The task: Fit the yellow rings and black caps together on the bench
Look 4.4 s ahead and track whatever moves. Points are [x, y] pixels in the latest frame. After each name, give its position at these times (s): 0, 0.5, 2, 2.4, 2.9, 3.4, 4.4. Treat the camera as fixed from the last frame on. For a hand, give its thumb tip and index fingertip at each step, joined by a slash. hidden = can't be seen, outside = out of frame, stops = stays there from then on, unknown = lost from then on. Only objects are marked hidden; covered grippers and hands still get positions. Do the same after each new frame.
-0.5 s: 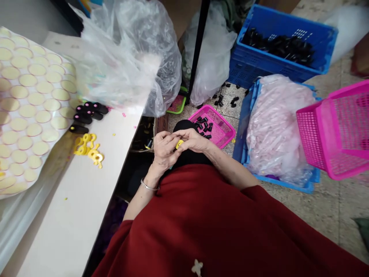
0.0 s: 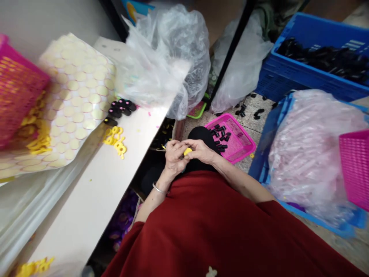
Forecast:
yellow ring with handle: [187, 152] [165, 142] hidden hidden hidden hidden hidden
yellow ring with handle: hidden hidden [120, 132] [136, 143] [139, 148] [131, 144] [135, 144]
black cap: [126, 112] [126, 112] [137, 147] [128, 144] [128, 144] [128, 149] [132, 146]
left hand: [192, 154]/[191, 149] [131, 134]/[129, 130] [137, 146]/[136, 145] [130, 146]/[129, 144] [139, 153]/[141, 151] [124, 146]/[127, 145] [126, 138]/[132, 141]
right hand: [185, 158]/[180, 147] [163, 143]/[163, 131] [123, 133]/[122, 128] [135, 145]/[136, 142] [138, 153]/[132, 145] [134, 145]/[132, 145] [127, 139]/[131, 142]

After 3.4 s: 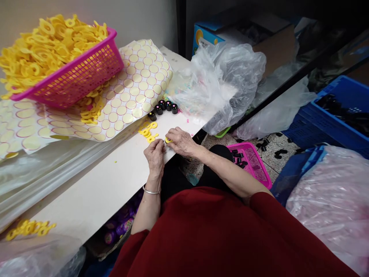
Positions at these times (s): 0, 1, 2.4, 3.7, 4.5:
yellow ring with handle: [167, 140] [171, 142] [172, 141] [192, 159] [200, 180]
black cap: [164, 144] [168, 143] [171, 144] [189, 163] hidden
left hand: [163, 140]/[163, 140] [166, 134]/[169, 138] [169, 133]/[170, 140] [195, 165]/[191, 155] [203, 184]/[201, 175]
right hand: [170, 143]/[167, 142] [167, 135]/[168, 138] [168, 132]/[171, 139] [199, 179]/[192, 161] [199, 191]/[195, 171]

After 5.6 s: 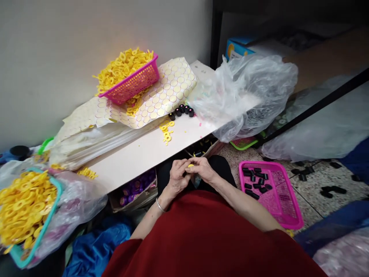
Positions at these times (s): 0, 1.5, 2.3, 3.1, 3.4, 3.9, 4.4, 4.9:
yellow ring with handle: [190, 165] [199, 152] hidden hidden hidden hidden hidden hidden
yellow ring with handle: hidden hidden hidden [171, 126] [181, 124] [180, 141] [182, 138] [182, 134]
black cap: [191, 112] [191, 112] [188, 119] [181, 139] [182, 135] stops
left hand: [192, 171]/[192, 163] [185, 132]/[187, 128] [189, 121]/[188, 123] [183, 139]/[182, 142] [184, 137]/[180, 136] [179, 139]/[178, 139] [178, 136]/[178, 136] [179, 132]/[181, 134]
right hand: [186, 168]/[186, 164] [197, 152]/[198, 146] [200, 143]/[199, 143] [176, 128]/[175, 129] [183, 127]/[185, 126] [181, 145]/[181, 141] [180, 142]/[182, 140] [181, 136]/[183, 135]

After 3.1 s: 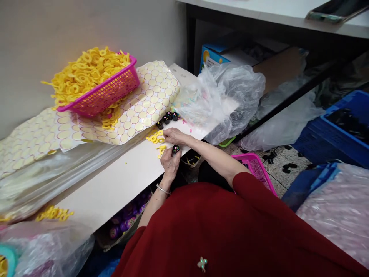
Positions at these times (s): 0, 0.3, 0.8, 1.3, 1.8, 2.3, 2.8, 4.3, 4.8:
yellow ring with handle: [161, 136] [175, 135] [178, 154] [179, 150] [176, 144] [177, 143] [177, 144] [197, 159] [205, 164]
black cap: [175, 149] [177, 145] [176, 145] [176, 145] [176, 147] [176, 145] [176, 146] [194, 160] [202, 166]
left hand: [178, 149]/[176, 152] [179, 148]/[175, 146] [177, 152]/[175, 151] [175, 149]/[174, 148] [173, 142]/[175, 144] [175, 141]/[176, 143] [176, 140]/[176, 142] [201, 161]/[198, 154] [208, 169]/[206, 161]
right hand: [168, 138]/[166, 139] [178, 138]/[179, 136] [180, 159]/[178, 153] [177, 154]/[178, 151] [176, 146]/[177, 144] [174, 146]/[175, 144] [175, 146]/[175, 147] [197, 153]/[193, 154] [202, 170]/[199, 161]

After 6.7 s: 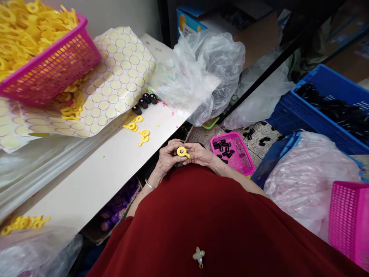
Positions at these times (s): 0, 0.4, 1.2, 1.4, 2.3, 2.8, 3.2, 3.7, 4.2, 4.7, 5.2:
yellow ring with handle: [182, 152] [187, 154] [188, 152] [186, 151] [179, 146] [175, 146] hidden hidden hidden hidden hidden
yellow ring with handle: hidden hidden hidden hidden hidden hidden hidden [144, 134] [166, 124] [166, 123] [160, 131]
black cap: [137, 110] [137, 110] [137, 110] [137, 110] [137, 110] [137, 110] [134, 110] [127, 137] [160, 135] stops
left hand: [186, 159]/[183, 149] [193, 159]/[191, 152] [194, 158]/[190, 151] [192, 157]/[188, 151] [181, 152]/[178, 144] [143, 119]/[141, 118] [139, 110]/[137, 115] [134, 136]/[132, 140] [163, 137]/[159, 142] [165, 136]/[160, 133] [149, 138]/[149, 132]
right hand: [191, 156]/[181, 148] [188, 156]/[182, 150] [188, 151]/[182, 150] [181, 150]/[180, 151] [173, 150]/[172, 144] [177, 143]/[175, 136] [174, 144]/[171, 142] [148, 134]/[143, 134] [166, 119]/[164, 121] [169, 124]/[166, 122] [158, 134]/[155, 126]

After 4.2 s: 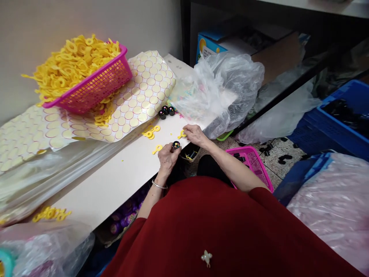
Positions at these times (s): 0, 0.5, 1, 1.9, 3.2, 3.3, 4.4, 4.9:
yellow ring with handle: [182, 135] [182, 134] [176, 142] [176, 143] [191, 148] [196, 149] [198, 164] [194, 165]
black cap: [176, 145] [175, 144] [177, 144] [175, 145] [188, 151] [191, 152] [194, 165] [189, 165]
left hand: [179, 147]/[175, 152] [181, 146]/[175, 143] [166, 147]/[166, 142] [176, 140]/[174, 141] [198, 152]/[186, 137] [202, 155]/[190, 139] [200, 173]/[200, 159] [198, 171]/[198, 161]
right hand: [182, 130]/[180, 132] [185, 135]/[182, 133] [174, 145]/[172, 137] [176, 137]/[177, 143] [193, 146]/[195, 145] [197, 152]/[199, 147] [195, 144]/[192, 156] [194, 168]/[186, 158]

